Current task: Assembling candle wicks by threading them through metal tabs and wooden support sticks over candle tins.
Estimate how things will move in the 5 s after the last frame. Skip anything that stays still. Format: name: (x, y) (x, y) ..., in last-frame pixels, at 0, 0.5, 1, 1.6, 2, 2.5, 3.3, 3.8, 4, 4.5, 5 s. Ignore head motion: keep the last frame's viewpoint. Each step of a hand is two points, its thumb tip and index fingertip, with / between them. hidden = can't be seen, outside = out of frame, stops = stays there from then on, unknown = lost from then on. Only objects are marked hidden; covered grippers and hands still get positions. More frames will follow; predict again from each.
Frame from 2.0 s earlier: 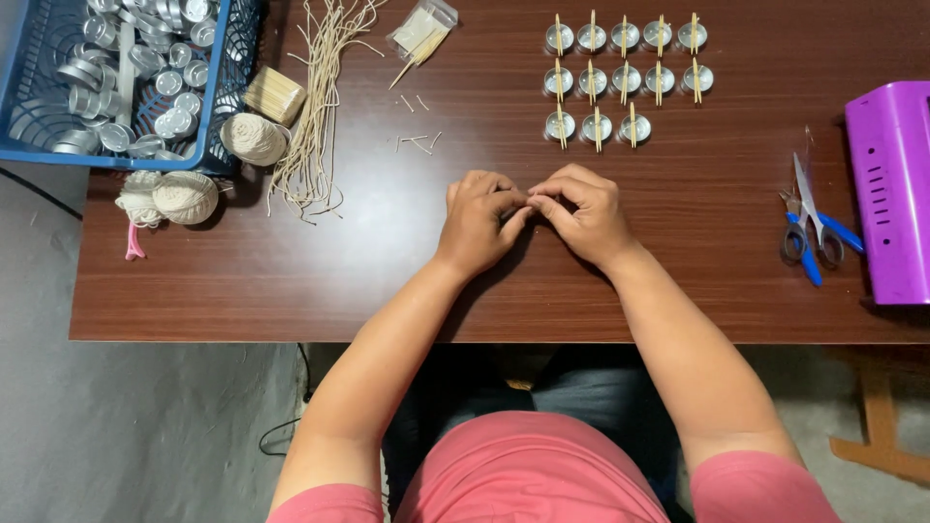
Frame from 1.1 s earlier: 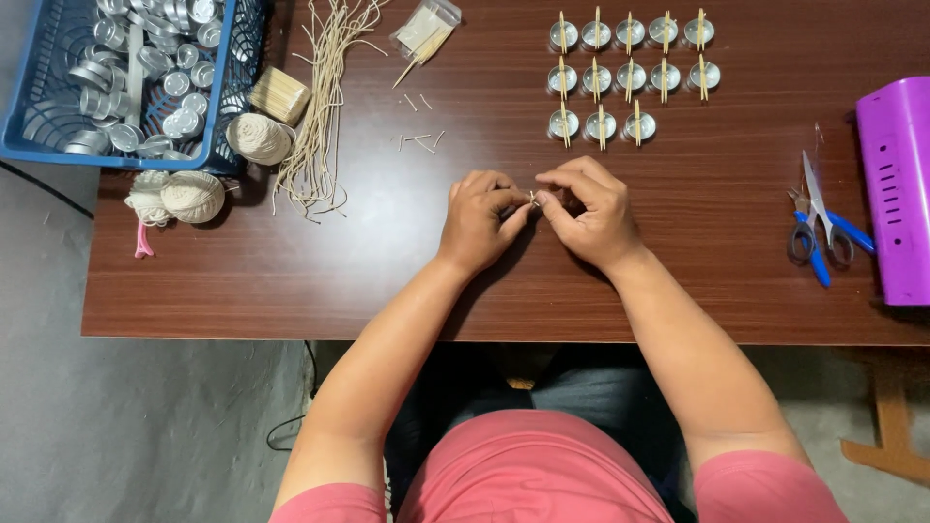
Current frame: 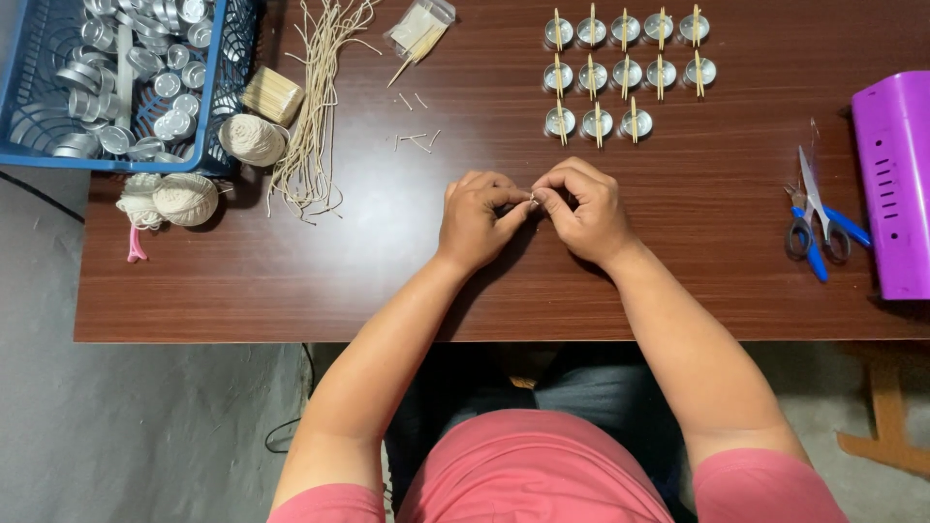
pair of wooden sticks with wick: (532, 199) (533, 198) (526, 186) (520, 180) (519, 175) (524, 170) (530, 164) (527, 163) (525, 164) (524, 161) (534, 153)
small round metal candle tin: hidden hidden hidden hidden hidden hidden hidden hidden hidden outside (508, 175)
left hand: (528, 209)/(529, 201) (529, 210)/(530, 200) (530, 198)/(529, 191) (528, 195)/(525, 185) (529, 194)/(527, 183) (531, 195)/(527, 178) (380, 100)/(385, 98) (169, 100)/(208, 81) (160, 116)/(199, 110) outside (504, 189)/(494, 173)
right hand: (536, 185)/(536, 189) (540, 182)/(537, 185) (546, 180)/(541, 170) (526, 199)/(519, 199) (522, 196)/(518, 200) (525, 191)/(520, 195) (532, 188)/(531, 193) (530, 189)/(529, 193) (529, 189)/(528, 194) (528, 186)/(527, 191) (538, 178)/(536, 180)

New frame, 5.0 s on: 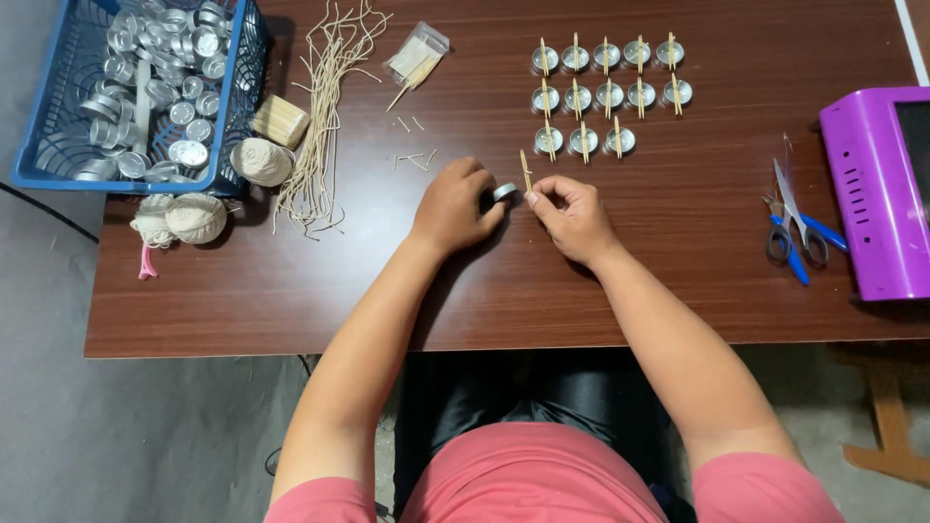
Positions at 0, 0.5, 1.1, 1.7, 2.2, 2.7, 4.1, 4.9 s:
pair of wooden sticks with wick: (526, 171) (525, 173) (507, 194) (502, 201) (501, 200) (504, 201) (659, 145) (650, 143)
small round metal candle tin: (503, 193) (497, 198) (501, 200) (500, 201) (502, 203) (504, 203) (662, 147) (652, 144)
left hand: (499, 206)/(489, 192) (510, 225)/(490, 204) (505, 226)/(489, 161) (505, 226)/(485, 156) (502, 229)/(484, 159) (495, 224)/(486, 162) (497, 219)/(495, 170) (445, 182)/(449, 179)
right hand: (531, 195)/(529, 197) (529, 196)/(527, 197) (523, 213)/(519, 216) (517, 219)/(516, 225) (514, 224)/(515, 229) (527, 220)/(519, 184) (665, 161)/(669, 135) (651, 203)/(663, 193)

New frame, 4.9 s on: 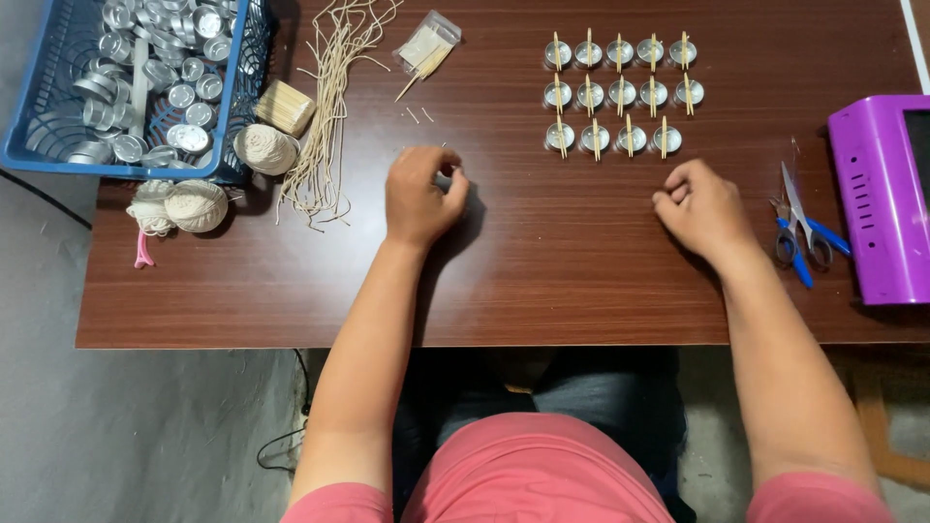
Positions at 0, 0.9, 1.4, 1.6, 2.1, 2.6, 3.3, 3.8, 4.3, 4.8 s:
left hand: (453, 173)/(458, 170) (414, 151)/(406, 149) (383, 89)/(391, 91) (380, 82)/(383, 81) (395, 74)/(380, 79) (422, 84)/(412, 70) (412, 81)/(400, 81) (414, 79)/(415, 72) (402, 89)/(394, 76) (418, 87)/(379, 88)
right hand: (657, 200)/(669, 191) (622, 244)/(628, 245) stops

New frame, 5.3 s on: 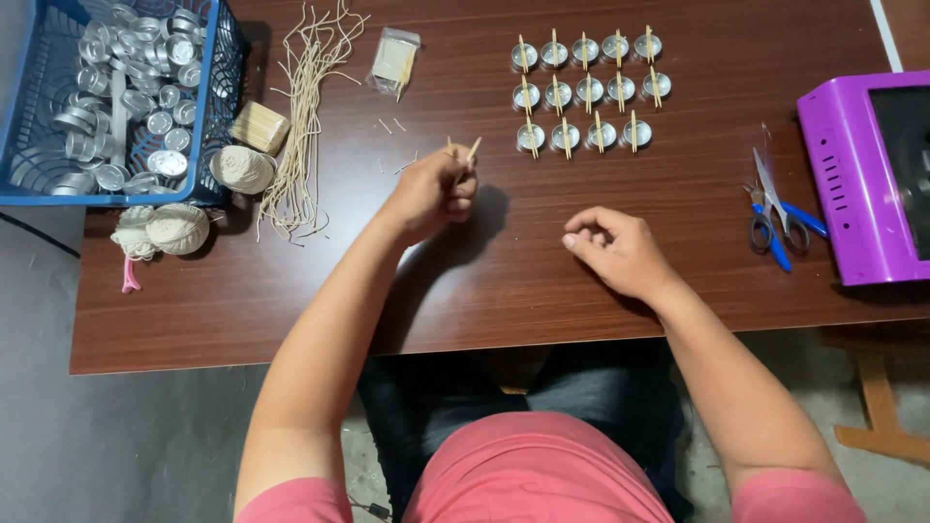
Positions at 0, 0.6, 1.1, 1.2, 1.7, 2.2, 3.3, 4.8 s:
pair of wooden sticks: (466, 157) (488, 193) (506, 183) (503, 182) (491, 192) (494, 182) (496, 183) (489, 186)
short white wick piece: (385, 126) (385, 126) (385, 126) (385, 126) (385, 126) (385, 126) (388, 133) (482, 182)
left hand: (464, 163)/(469, 165) (487, 201)/(494, 209) (483, 178)/(491, 160) (490, 184)/(493, 162) (491, 178)/(485, 169) (377, 152)/(375, 131) (384, 138)/(377, 144) (489, 189)/(491, 180)
right hand: (572, 242)/(568, 231) (492, 175)/(486, 170) (505, 170)/(498, 167) (500, 174)/(497, 165) (486, 191)/(485, 173) (490, 183)/(490, 169) stops

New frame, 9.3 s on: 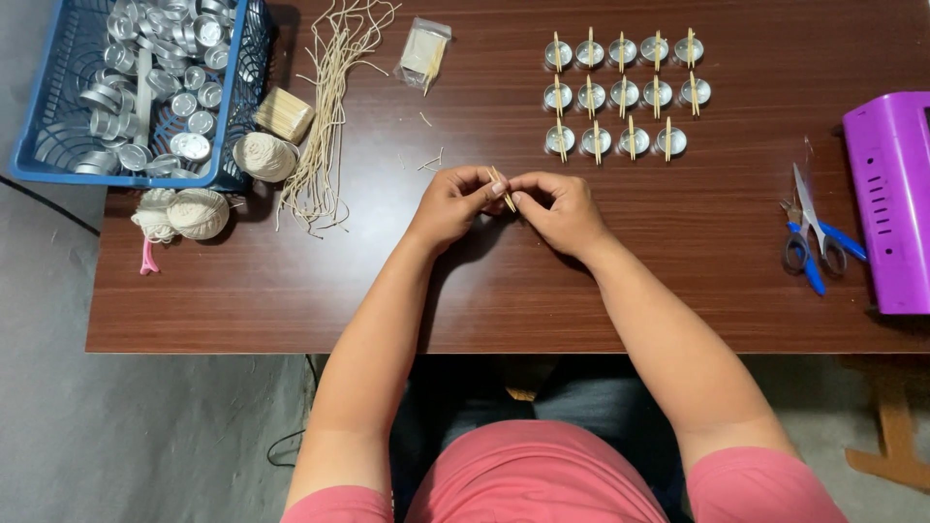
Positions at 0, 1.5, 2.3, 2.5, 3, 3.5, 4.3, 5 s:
left hand: (507, 184)/(510, 188) (508, 187)/(508, 190) (504, 174)/(505, 181) (505, 176)/(505, 181) (505, 179)/(506, 182) (494, 181)/(497, 184) (499, 204)/(499, 203) (513, 210)/(517, 208)
right hand: (515, 192)/(505, 181) (515, 192)/(510, 184) (508, 190)/(507, 180) (512, 187)/(509, 182) (513, 186)/(510, 183) (516, 188)/(508, 184) (519, 192)/(514, 197) (519, 192)/(514, 195)

